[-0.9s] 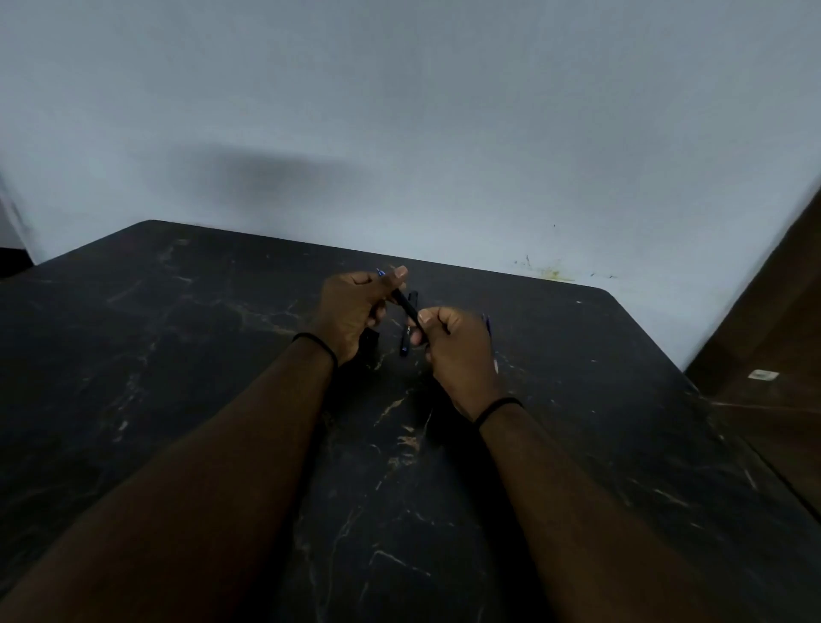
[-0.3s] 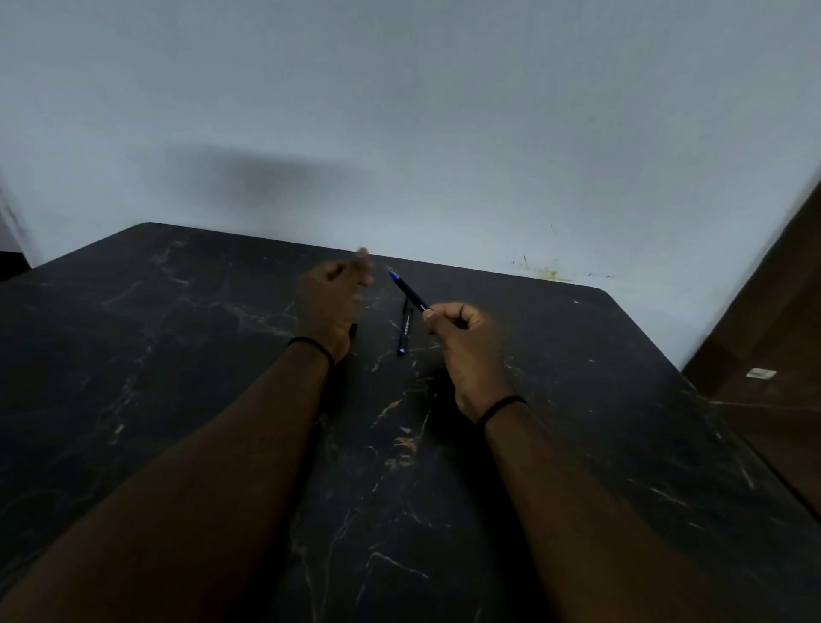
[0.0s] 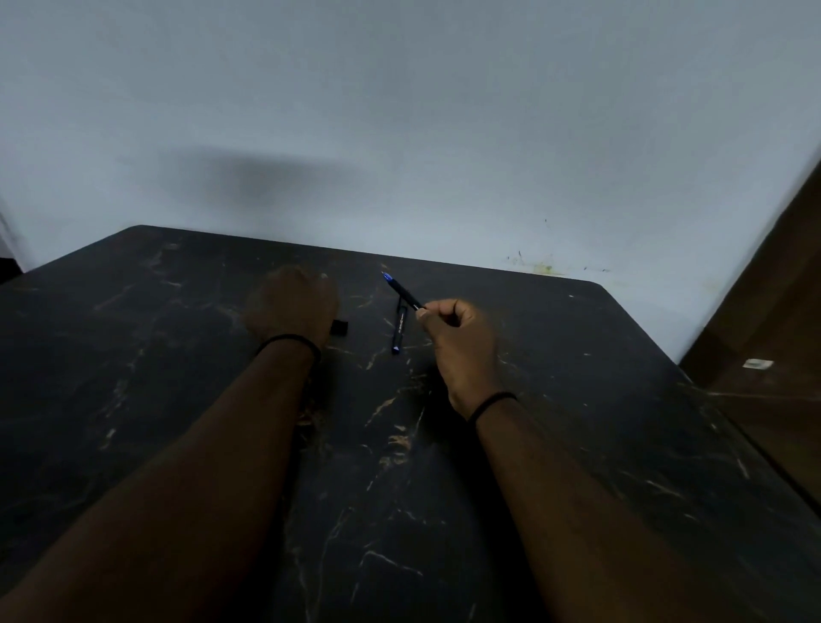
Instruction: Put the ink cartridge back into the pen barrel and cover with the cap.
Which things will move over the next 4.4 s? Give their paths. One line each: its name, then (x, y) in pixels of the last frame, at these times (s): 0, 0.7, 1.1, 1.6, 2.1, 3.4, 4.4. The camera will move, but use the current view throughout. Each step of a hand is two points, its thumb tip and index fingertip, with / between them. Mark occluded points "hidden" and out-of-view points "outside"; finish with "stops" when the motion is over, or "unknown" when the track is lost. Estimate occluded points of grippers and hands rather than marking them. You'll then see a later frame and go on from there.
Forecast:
black pen with blue tip: (409, 299) (402, 303) (394, 312) (397, 313) (413, 307) (430, 307) (417, 315)
black pen cap: (337, 328) (342, 296) (332, 280) (351, 284) (385, 289) (421, 281) (411, 299)
left hand: (322, 275)/(305, 292) (351, 272)/(350, 276) (333, 264)/(333, 265) (352, 271)/(357, 273) (386, 269)/(389, 285) (367, 261)/(373, 279) (373, 277)/(377, 293)
right hand: (422, 310)/(423, 311) (414, 312)/(417, 314) (405, 320)/(405, 321) (406, 317)/(406, 317) (413, 310)/(414, 311) (432, 317)/(433, 329) (419, 314)/(428, 327)

